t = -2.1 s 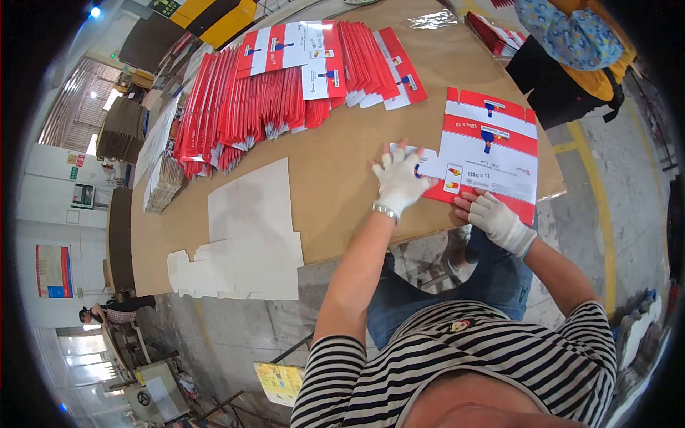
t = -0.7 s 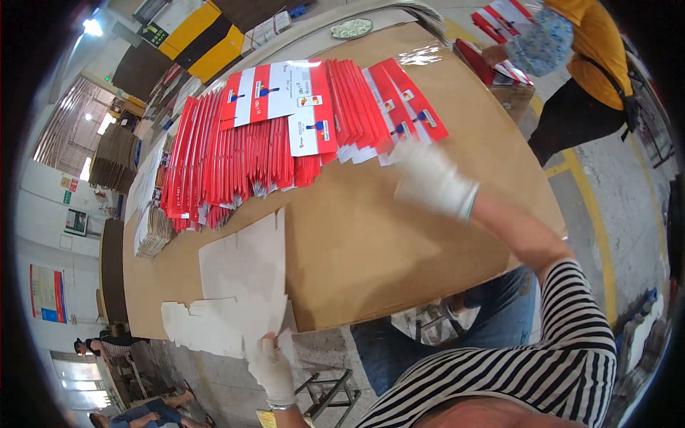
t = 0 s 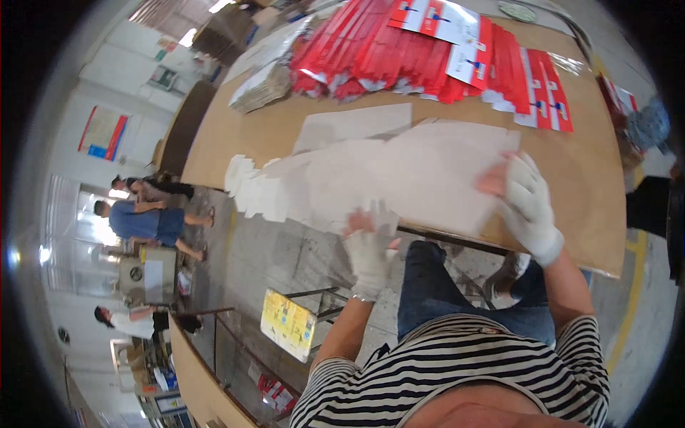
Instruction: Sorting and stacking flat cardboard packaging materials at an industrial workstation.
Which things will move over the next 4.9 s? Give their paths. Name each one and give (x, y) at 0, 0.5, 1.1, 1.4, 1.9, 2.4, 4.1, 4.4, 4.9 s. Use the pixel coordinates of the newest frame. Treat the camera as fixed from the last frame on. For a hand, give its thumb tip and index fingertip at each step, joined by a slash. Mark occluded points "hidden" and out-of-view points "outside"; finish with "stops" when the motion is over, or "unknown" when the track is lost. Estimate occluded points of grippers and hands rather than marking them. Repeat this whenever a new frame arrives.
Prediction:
red and white flat carton: (423, 180) (570, 227) (579, 209) (593, 227) (558, 180) (564, 192) (575, 210) stops
left hand: (400, 243)/(377, 214) (487, 242)/(495, 234) (542, 234)/(549, 222) (549, 270)/(568, 239) (540, 293)/(553, 255) (470, 232)/(476, 227) (509, 241)/(522, 203) (508, 242)/(522, 207) (518, 237)/(525, 199)
right hand: (500, 194)/(487, 185) (597, 290)/(598, 281) (596, 278)/(618, 270) (568, 284)/(576, 274) (559, 263)/(569, 238) (582, 256)/(586, 235) (548, 260)/(543, 235) (545, 263)/(541, 239) (545, 272)/(542, 244)

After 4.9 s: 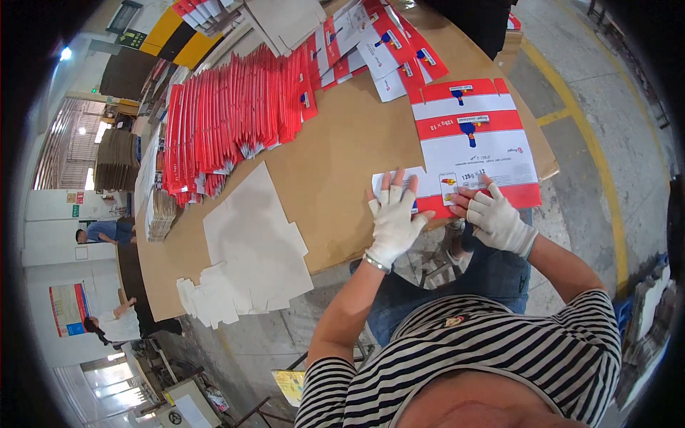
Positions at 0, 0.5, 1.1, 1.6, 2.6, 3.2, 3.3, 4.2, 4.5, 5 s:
red and white flat carton: (473, 150) (485, 157) (450, 68) (362, 66) stops
red and white flat carton: (255, 241) (255, 241) (248, 242) (255, 196) (347, 209) (474, 170) (476, 166) (530, 168) (459, 132) (452, 148)
left hand: (428, 214)/(412, 177) (484, 249)/(466, 209) (311, 276)/(296, 257) (338, 236)/(335, 215) (332, 284)/(304, 279) (402, 229)/(404, 210) (403, 211)/(393, 193) (487, 235)/(494, 191) (483, 247)/(474, 203) (378, 249)/(382, 238)
right hand: (476, 227)/(454, 206) (507, 244)/(506, 229) (467, 85)/(468, 82) (282, 260)/(274, 254) (447, 211)/(426, 206) (541, 217)/(536, 212) (536, 224)/(536, 207) (502, 215)/(498, 208) (495, 208)/(489, 184) (510, 190)/(498, 168)

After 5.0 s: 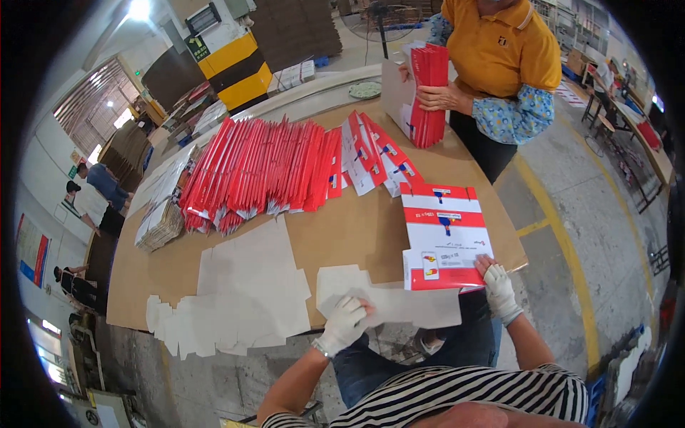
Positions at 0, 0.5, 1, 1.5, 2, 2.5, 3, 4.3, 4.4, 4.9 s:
red and white flat carton: (444, 240) (445, 244) (441, 248) (441, 247) (444, 248) (445, 247) (469, 256) (437, 177) stops
red and white flat carton: (254, 280) (254, 280) (254, 280) (254, 280) (254, 280) (254, 280) (254, 280) (225, 295) (221, 314) (311, 292)
left hand: (366, 319)/(371, 309) (397, 307)/(380, 271) (350, 306)/(307, 286) (381, 301)/(380, 272) (396, 306)/(396, 277) (404, 298)/(396, 269) (452, 309)/(436, 282) (295, 320)/(274, 308) (294, 326)/(267, 319) (306, 338)/(270, 329)
right hand: (485, 280)/(477, 262) (451, 306)/(438, 279) (449, 310)/(436, 284) (452, 294)/(434, 279) (450, 299)/(433, 286) (451, 300)/(434, 289) (467, 333)/(468, 313) (299, 303)/(290, 298) (289, 289)/(281, 286) (430, 281)/(418, 278)

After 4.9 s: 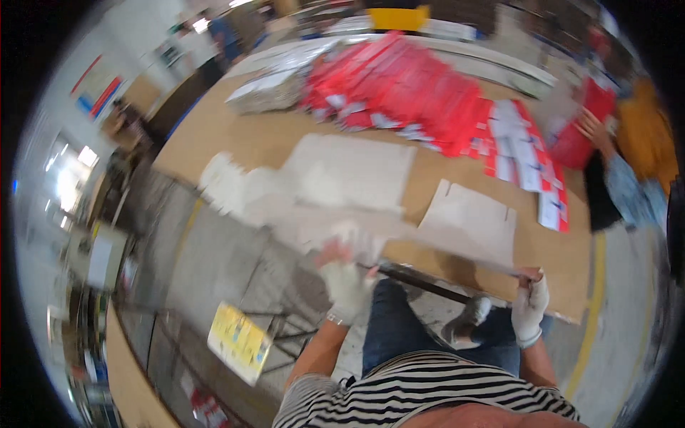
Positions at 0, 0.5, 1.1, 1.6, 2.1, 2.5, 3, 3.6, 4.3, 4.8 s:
red and white flat carton: (460, 230) (529, 283) (540, 286) (543, 280) (555, 285) (568, 302) (579, 304) (530, 243) (536, 239) (524, 248)
left hand: (375, 270)/(348, 243) (441, 277)/(449, 267) (476, 287)/(483, 275) (508, 310)/(521, 294) (516, 328)/(535, 316) (520, 331)/(541, 330) (517, 311)/(535, 300) (441, 291)/(455, 269) (462, 268)/(462, 247) (412, 270)/(433, 247)
right hand: (524, 282)/(521, 273) (549, 347)/(549, 341) (546, 350)/(563, 336) (550, 344)/(566, 343) (521, 325)/(521, 319) (538, 336)/(534, 324) (545, 326)/(544, 321) (538, 304)/(541, 284) (541, 303)/(549, 280) (499, 306)/(500, 276)

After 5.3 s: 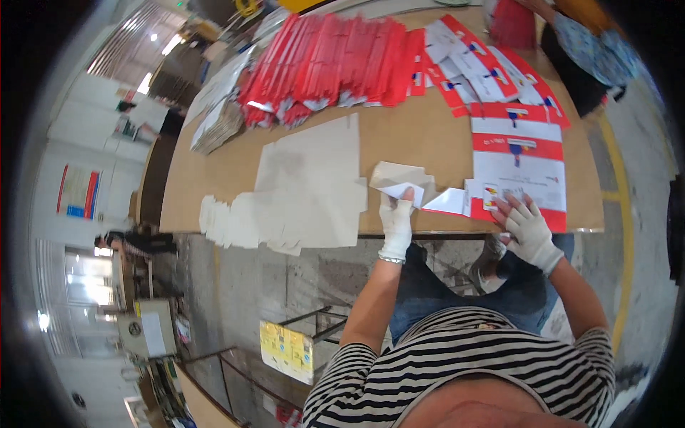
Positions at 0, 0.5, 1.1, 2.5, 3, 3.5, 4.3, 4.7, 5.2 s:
red and white flat carton: (534, 89) (534, 89) (534, 89) (534, 89) (534, 89) (534, 89) (534, 89) (509, 70) hidden
red and white flat carton: (516, 169) (524, 170) (521, 170) (547, 175) (579, 199) (571, 164) (530, 102) (532, 104) (482, 90)
left hand: (411, 191)/(395, 180) (453, 224)/(462, 191) (457, 223)/(461, 190) (528, 256)/(525, 225) (510, 186)/(504, 161) (505, 111)/(505, 85) (490, 113)/(494, 98) (489, 111)/(495, 101) (444, 150)/(443, 122)
right hand: (508, 238)/(498, 210) (509, 226)/(494, 206) (502, 234)/(488, 215) (545, 267)/(548, 253) (625, 260)/(627, 244) (622, 213)/(620, 202) (541, 113)/(540, 114) (543, 111)/(534, 96) (500, 87)/(496, 83)

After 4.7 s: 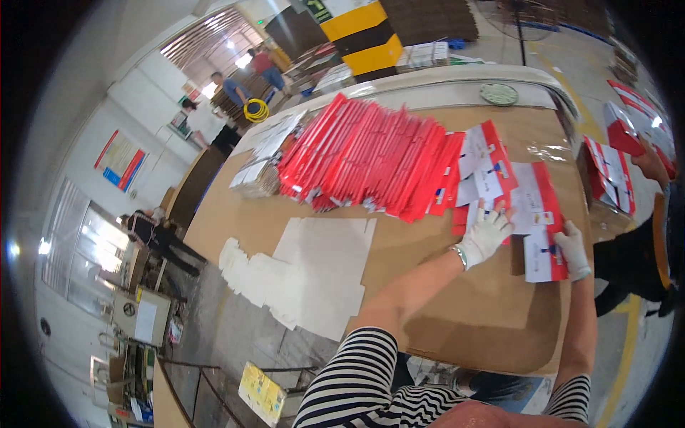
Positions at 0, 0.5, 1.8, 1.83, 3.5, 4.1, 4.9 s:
red and white flat carton: (544, 235) (498, 212) (501, 201) stops
red and white flat carton: (324, 273) (324, 273) (313, 271) (314, 269) (529, 307) (565, 334) (515, 296)
left hand: (500, 236)/(509, 225) (441, 275)/(446, 248) (315, 322)/(321, 324) (316, 324)/(321, 326) (471, 331)/(477, 322) (479, 378)/(504, 345) (400, 336)/(415, 328)
right hand: (556, 238)/(552, 218) (520, 207)/(518, 200) (325, 308)/(326, 307) (324, 304)/(325, 303) (531, 361)/(545, 363) (510, 374)/(515, 365) (526, 358)/(532, 339)

